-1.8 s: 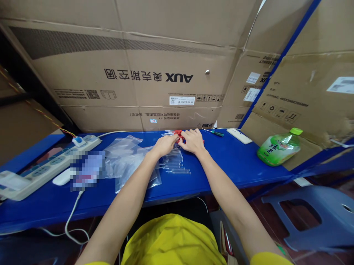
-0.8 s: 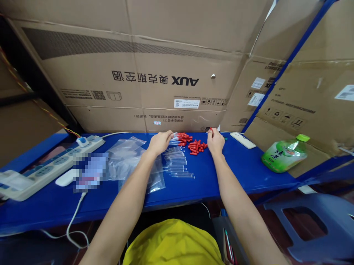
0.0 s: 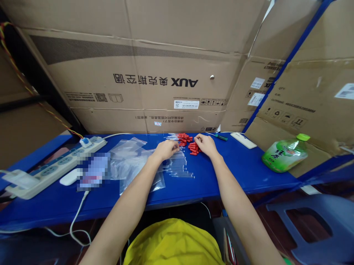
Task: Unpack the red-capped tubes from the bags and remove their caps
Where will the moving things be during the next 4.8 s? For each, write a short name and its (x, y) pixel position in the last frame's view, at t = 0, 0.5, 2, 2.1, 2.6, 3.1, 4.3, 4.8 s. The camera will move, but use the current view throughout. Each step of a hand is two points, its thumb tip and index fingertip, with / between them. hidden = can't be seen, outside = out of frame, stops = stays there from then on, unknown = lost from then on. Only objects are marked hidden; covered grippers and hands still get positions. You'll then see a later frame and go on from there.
red cap: hidden hidden (184, 138) (184, 138) (183, 140) (183, 142) (203, 136) (203, 136)
left hand: (178, 150)/(178, 150) (176, 144)/(176, 147) (181, 141)/(182, 141) (180, 140)/(181, 142) (180, 141)/(181, 144) (182, 144)/(179, 149) (184, 182)/(192, 152) (182, 173)/(182, 147)
right hand: (196, 138)/(195, 142) (187, 139)/(187, 138) (187, 137)/(183, 138) (186, 138)/(183, 138) (182, 142)/(181, 141) (185, 143)/(185, 144) (201, 136)/(200, 135) (201, 136)/(200, 136)

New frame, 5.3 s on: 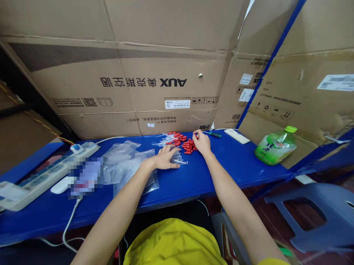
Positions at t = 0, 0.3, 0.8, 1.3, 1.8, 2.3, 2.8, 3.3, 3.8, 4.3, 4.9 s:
left hand: (179, 167)/(181, 150) (178, 166)/(181, 153) (179, 162)/(181, 149) (180, 167)/(177, 162) (184, 167)/(179, 162) (167, 143)/(168, 142) (166, 145)/(167, 144) (167, 144)/(168, 143) (171, 141)/(172, 142) (175, 144)/(176, 144) (174, 146)/(175, 145)
right hand: (194, 136)/(193, 135) (194, 136)/(193, 135) (194, 136)/(193, 136) (195, 136)/(194, 136) (196, 135)/(196, 133) (197, 136)/(197, 138) (199, 134)/(197, 141) (204, 136)/(201, 140) (207, 131)/(202, 133) (178, 142)/(176, 140) (179, 144)/(179, 144)

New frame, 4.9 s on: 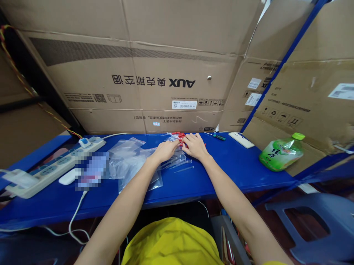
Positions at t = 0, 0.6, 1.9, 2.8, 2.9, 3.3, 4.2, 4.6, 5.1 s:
red cap: (183, 141) (186, 141) (202, 138) hidden hidden hidden hidden hidden hidden
clear tube: hidden hidden hidden hidden (172, 139) (174, 141) (179, 142) (167, 141) (173, 148)
red cap: hidden hidden hidden hidden hidden (180, 140) (185, 140) (209, 134) (198, 140)
left hand: (179, 145)/(179, 145) (182, 144)/(181, 147) (172, 142)/(173, 144) (171, 140)/(171, 141) (174, 139)/(173, 140) (176, 141)/(176, 143) (181, 144)/(180, 146) (169, 141)/(169, 143) (175, 149)/(176, 148)
right hand: (183, 144)/(183, 144) (188, 142)/(188, 142) (195, 141)/(200, 143) (186, 140)/(186, 139) (184, 140)/(184, 137) (181, 143)/(182, 143) (185, 143)/(186, 144) (208, 134)/(205, 135) (197, 142)/(197, 141)

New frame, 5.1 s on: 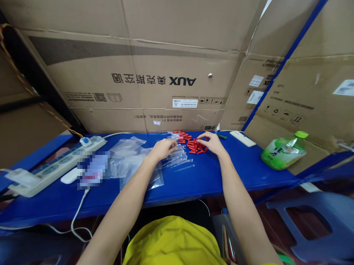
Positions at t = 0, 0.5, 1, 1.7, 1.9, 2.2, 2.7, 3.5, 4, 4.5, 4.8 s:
clear tube: hidden hidden hidden hidden hidden hidden (175, 140) (168, 135) (169, 135) (176, 138) (180, 141)
left hand: (176, 148)/(177, 147) (177, 148)/(177, 148) (175, 143)/(175, 144) (177, 145)/(177, 145) (179, 146)/(179, 145) (179, 146)/(179, 146) (177, 144)/(178, 144) (172, 132)/(174, 132) (173, 131)/(173, 133) (179, 137)/(180, 138) (183, 143)/(184, 144)
right hand: (198, 141)/(198, 140) (201, 149)/(199, 148) (194, 140)/(196, 142) (192, 138)/(192, 142) (190, 139)/(190, 142) (191, 139)/(190, 142) (189, 140)/(189, 141) (185, 174)/(179, 164) (180, 159)/(187, 155) (185, 142)/(185, 145) (185, 144)/(185, 144)

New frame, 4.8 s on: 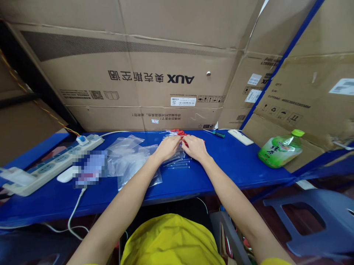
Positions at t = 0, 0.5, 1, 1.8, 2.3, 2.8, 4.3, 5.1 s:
red cap: (184, 140) (186, 141) (189, 138) (197, 132) hidden hidden hidden hidden
left hand: (181, 142)/(182, 143) (181, 142)/(182, 144) (183, 141)/(184, 142) (174, 137)/(173, 140) (183, 141)/(182, 144) (167, 137)/(167, 141) (174, 141)/(174, 143) (173, 136)/(176, 133)
right hand: (183, 143)/(183, 143) (185, 142)/(186, 142) (189, 140)/(190, 140) (203, 133)/(201, 132) (189, 138)/(190, 142) (220, 129)/(215, 131) (189, 132)/(189, 131) (180, 133)/(176, 131)

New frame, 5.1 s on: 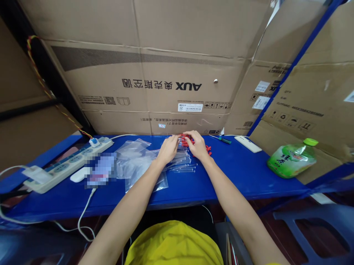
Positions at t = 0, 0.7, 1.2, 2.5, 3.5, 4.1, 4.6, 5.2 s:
clear tube: (178, 139) (179, 142) (181, 140) (179, 148) hidden hidden hidden hidden
red cap: (184, 136) (183, 139) (185, 139) (207, 140) hidden hidden hidden hidden
left hand: (180, 141)/(182, 138) (179, 144)/(180, 146) (183, 142)/(182, 144) (181, 149)/(181, 151) (171, 144)/(172, 146) (178, 142)/(178, 144) (180, 145)/(179, 147) (182, 143)/(181, 145)
right hand: (186, 137)/(182, 136) (182, 143)/(183, 143) (186, 138)/(186, 137) (206, 139)/(206, 144) (187, 144)/(184, 142) (181, 143)/(179, 139) (182, 144)/(182, 143) (191, 140)/(191, 140)

